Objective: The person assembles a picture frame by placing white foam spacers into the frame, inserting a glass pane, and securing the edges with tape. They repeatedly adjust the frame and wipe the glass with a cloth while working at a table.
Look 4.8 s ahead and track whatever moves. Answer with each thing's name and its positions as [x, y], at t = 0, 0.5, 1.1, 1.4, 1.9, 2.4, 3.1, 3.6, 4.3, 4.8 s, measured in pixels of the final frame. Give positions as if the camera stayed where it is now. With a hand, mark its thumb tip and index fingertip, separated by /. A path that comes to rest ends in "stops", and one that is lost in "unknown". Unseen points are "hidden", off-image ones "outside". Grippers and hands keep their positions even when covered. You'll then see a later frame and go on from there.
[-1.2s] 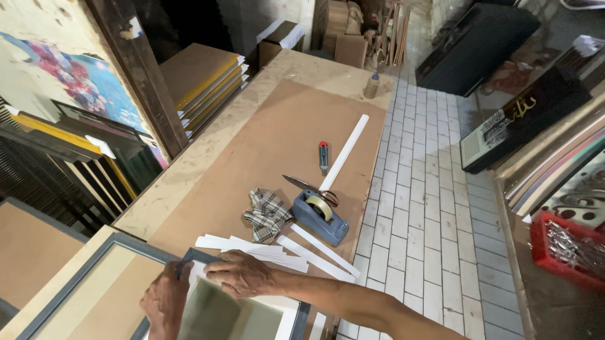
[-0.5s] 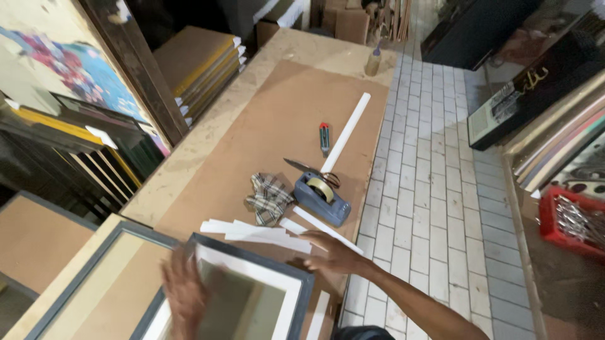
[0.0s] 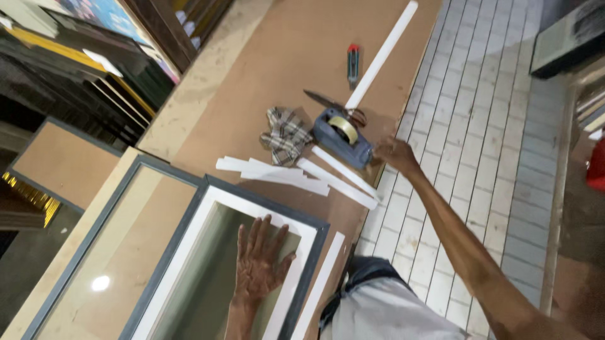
piece of clear tape: hidden hidden hidden [370, 146] [384, 167] [316, 221] [290, 230] [302, 226] [324, 237] hidden
left hand: [294, 254]/[285, 226] [294, 253]/[282, 228] [282, 237]/[280, 218] [281, 239]/[279, 220] [289, 252]/[280, 224] [318, 237]/[306, 220] [284, 240]/[283, 234] [286, 242]/[278, 221] [313, 266]/[307, 225] [312, 255]/[321, 233]
right hand: [375, 153]/[376, 145] [363, 147]/[364, 147] [372, 152]/[371, 153] [372, 153]/[372, 156] [389, 168]/[387, 159] [349, 232]/[326, 218] [311, 246]/[295, 214] [322, 228]/[318, 225] [343, 246]/[337, 243] [345, 247]/[338, 242]

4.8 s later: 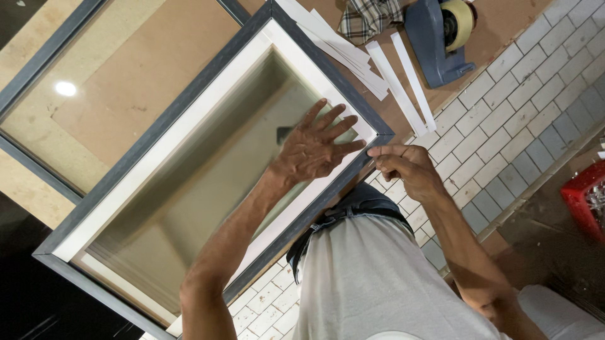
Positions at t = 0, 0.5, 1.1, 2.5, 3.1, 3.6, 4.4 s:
narrow white foam strip: [414, 82] [414, 82] [414, 82] [414, 82] [414, 82] [414, 82] [393, 83]
left hand: [354, 158]/[374, 139] [358, 143]/[360, 137] [365, 142]/[357, 133] [380, 141]/[366, 118] [374, 134]/[361, 109] [382, 130]/[377, 107] [413, 134]/[407, 131]
right hand: [383, 162]/[375, 154] [426, 175]/[421, 164] [476, 80]/[475, 71] [456, 77]/[457, 80] [459, 62]/[464, 69] [437, 113]/[459, 91] [424, 177]/[462, 139]

